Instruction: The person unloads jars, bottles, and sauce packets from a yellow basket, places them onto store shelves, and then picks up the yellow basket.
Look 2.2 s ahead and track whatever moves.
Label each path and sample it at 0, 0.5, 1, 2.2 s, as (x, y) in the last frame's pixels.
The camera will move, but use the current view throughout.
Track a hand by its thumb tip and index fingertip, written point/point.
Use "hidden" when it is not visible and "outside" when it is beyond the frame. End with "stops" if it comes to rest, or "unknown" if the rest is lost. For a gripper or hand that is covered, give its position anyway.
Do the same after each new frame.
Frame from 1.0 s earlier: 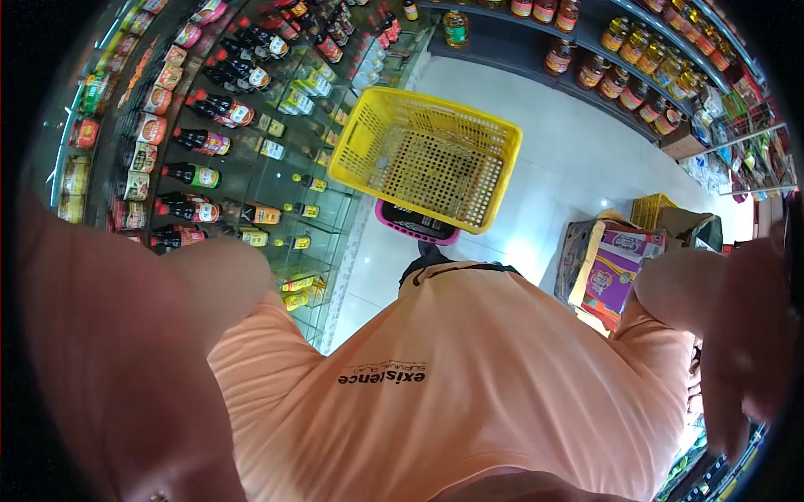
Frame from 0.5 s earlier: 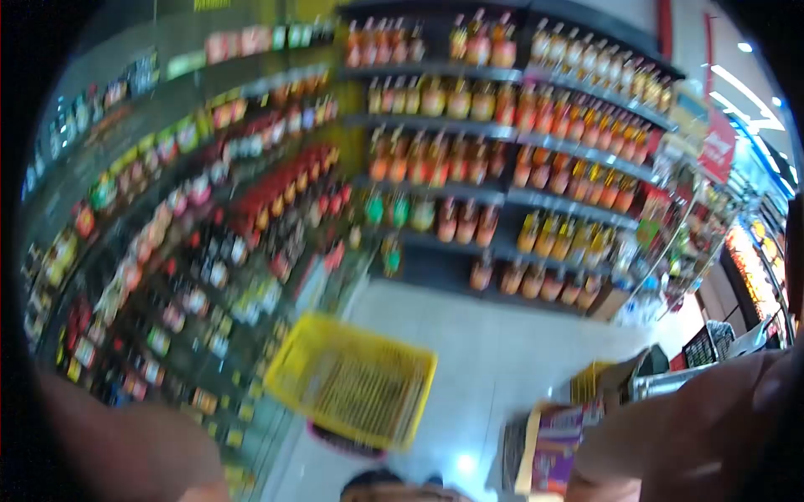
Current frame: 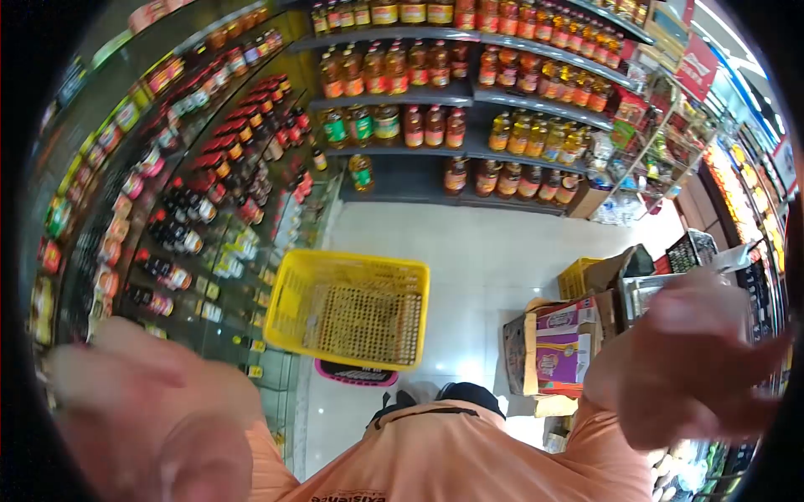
yellow plastic shopping basket: (348, 309) (366, 300) (366, 293) (353, 269)
left hand: outside/(116, 483) (403, 343)/(397, 340) (416, 321)/(410, 324) (388, 252)/(384, 265)
right hand: (658, 421)/(747, 427) (537, 376)/(538, 370) (576, 337)/(576, 340) (518, 189)/(518, 190)

